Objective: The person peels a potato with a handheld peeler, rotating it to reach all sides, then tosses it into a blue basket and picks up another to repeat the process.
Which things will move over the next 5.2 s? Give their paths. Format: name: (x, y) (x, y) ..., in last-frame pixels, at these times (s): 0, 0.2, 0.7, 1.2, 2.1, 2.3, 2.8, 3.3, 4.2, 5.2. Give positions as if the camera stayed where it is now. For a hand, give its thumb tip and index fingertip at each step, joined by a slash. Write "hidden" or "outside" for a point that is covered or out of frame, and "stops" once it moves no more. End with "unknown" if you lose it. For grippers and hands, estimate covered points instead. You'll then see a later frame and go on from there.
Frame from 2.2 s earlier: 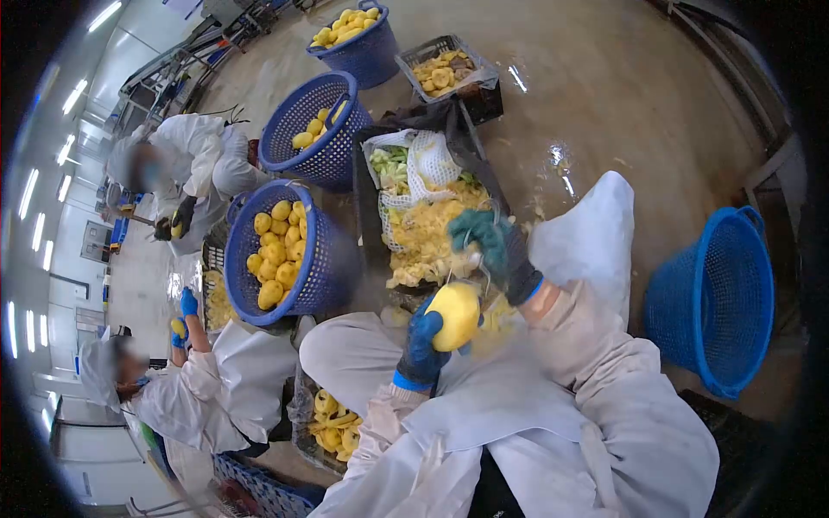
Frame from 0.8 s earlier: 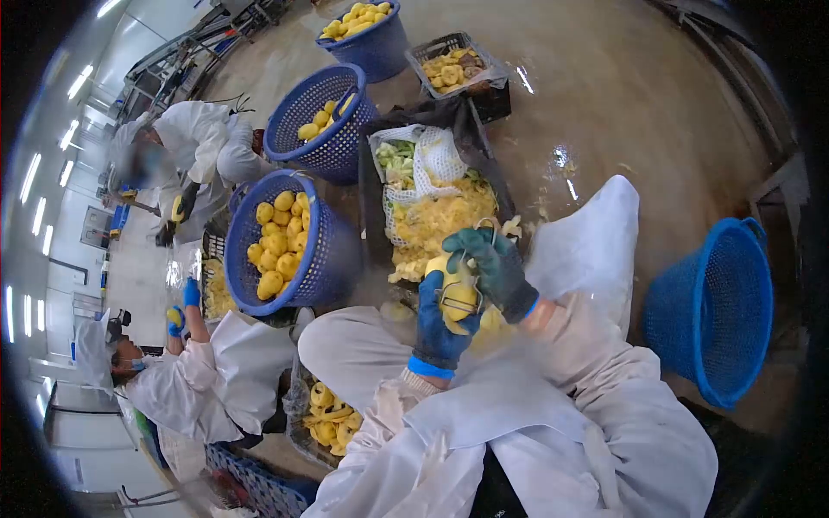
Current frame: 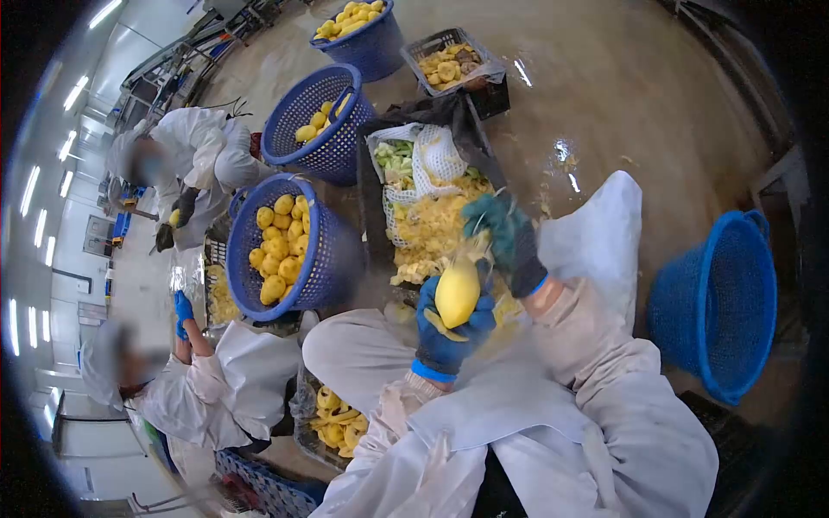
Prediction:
small yellow potato: (457, 293) (446, 281) (434, 273) (281, 114) hidden hidden hidden hidden hidden hidden
metal handheld peeler: (471, 242) (474, 246) (502, 221) (492, 213) (470, 219) (472, 223) (472, 234) (467, 232) hidden (438, 303)
large yellow potato: hidden hidden hidden hidden hidden hidden hidden hidden (316, 207) (441, 315)
left hand: (446, 280)/(470, 273) (458, 280)/(449, 261) (429, 272)/(429, 250) (328, 147)/(327, 139) (328, 218)/(313, 218) (322, 218)/(306, 222) (279, 235)/(272, 230) (313, 238)/(294, 240) (302, 207)/(304, 193) (408, 302)/(437, 278)
right hand: (488, 209)/(472, 219) (484, 217)/(473, 218) (520, 177)/(502, 179) (504, 168)/(494, 180) (473, 185)/(466, 198) (479, 185)/(471, 198) (473, 189)/(467, 201) (467, 193)/(465, 206) (457, 180)/(446, 188) (424, 264)/(418, 270)

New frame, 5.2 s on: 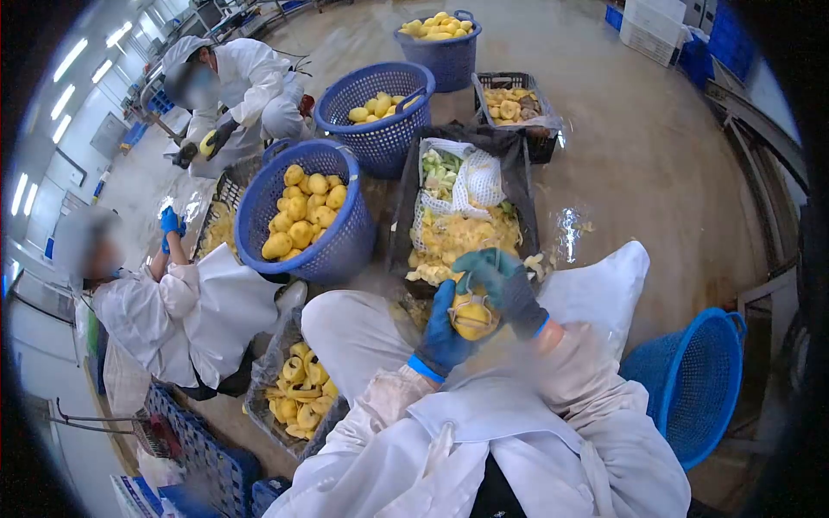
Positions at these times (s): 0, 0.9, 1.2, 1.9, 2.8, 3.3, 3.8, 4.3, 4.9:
metal handheld peeler: (474, 299) (503, 263) (522, 242) (537, 249) (529, 254) (513, 279) (536, 257) (506, 274) (528, 259)
large yellow potato: (471, 311) (470, 307) (471, 311) (486, 312) (488, 311) (486, 307) (482, 305) (484, 298) (480, 297)
left hand: (449, 290)/(477, 278) (460, 298)/(474, 284) (468, 313)/(475, 286) (487, 330)/(481, 289) (498, 330)/(481, 276) (493, 324)/(475, 278) (484, 323)/(473, 285) (465, 292)/(486, 282) (465, 283)/(480, 273)
right hand: (475, 260)/(465, 265) (506, 240)/(504, 239) (537, 205)/(531, 209) (546, 221)/(539, 220) (536, 220)/(530, 221) (523, 251)/(515, 250) (551, 226)/(540, 222) (531, 249)/(517, 244) (554, 230)/(537, 232)

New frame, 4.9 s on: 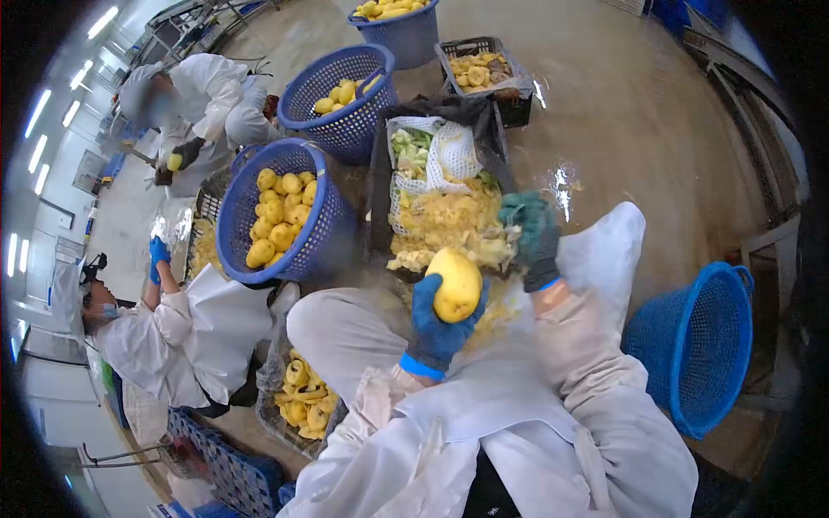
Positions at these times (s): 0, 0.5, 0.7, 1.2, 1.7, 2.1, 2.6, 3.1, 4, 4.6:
metal handheld peeler: (505, 236) (510, 244) (489, 248) (482, 275) (479, 265) (512, 229) (502, 245) (495, 246) (515, 235) (510, 249)
large yellow potato: (455, 285) (455, 283) (462, 287) (464, 291) (474, 295) (472, 302) (477, 296) (478, 303) (460, 300) (454, 290)
left hand: (435, 273)/(453, 258) (430, 275)/(458, 260) (435, 279)/(469, 268) (463, 288)/(468, 268) (448, 283)/(472, 268) (458, 294)/(463, 261) (461, 288)/(468, 261) (451, 290)/(477, 274) (430, 283)/(471, 272) (424, 278)/(459, 267)
right hand: (530, 200)/(512, 205) (532, 201)/(513, 200) (499, 223)/(486, 223) (501, 230)/(487, 236) (475, 241)/(468, 240) (525, 196)/(517, 192) (518, 210)/(503, 213) (517, 219)/(500, 221) (533, 206)/(518, 204) (530, 213)/(507, 215)

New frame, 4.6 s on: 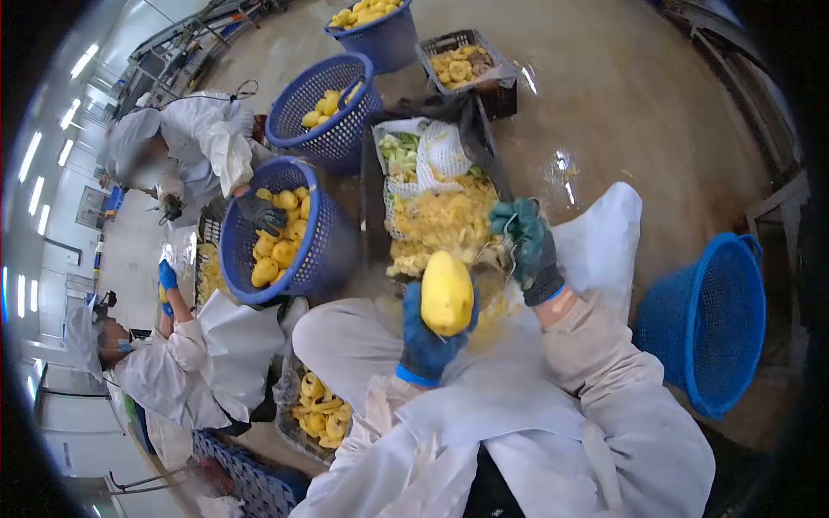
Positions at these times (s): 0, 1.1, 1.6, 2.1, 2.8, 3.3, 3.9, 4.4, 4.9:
metal handheld peeler: (501, 246) (494, 245) (507, 231) (502, 247) (507, 239) (505, 237) (493, 254) (478, 259) (474, 259)
large yellow potato: (447, 294) (453, 284) (447, 283) (446, 274) (455, 295) (457, 295) (458, 295) stops
left hand: (415, 285)/(450, 270) (422, 277)/(448, 260) (416, 273)/(439, 259) (422, 274)/(431, 248) (416, 287)/(454, 271) (422, 287)/(462, 269) (423, 286)/(460, 269) (433, 286)/(466, 270) (448, 298)/(460, 266)
right hand: (518, 207)/(495, 212) (494, 221)/(482, 209) (538, 185)/(516, 190) (520, 196)/(501, 194) (519, 211)/(508, 205) (528, 203)/(509, 201) (517, 207)/(493, 202) (485, 227)/(474, 222) (490, 209)/(473, 215)

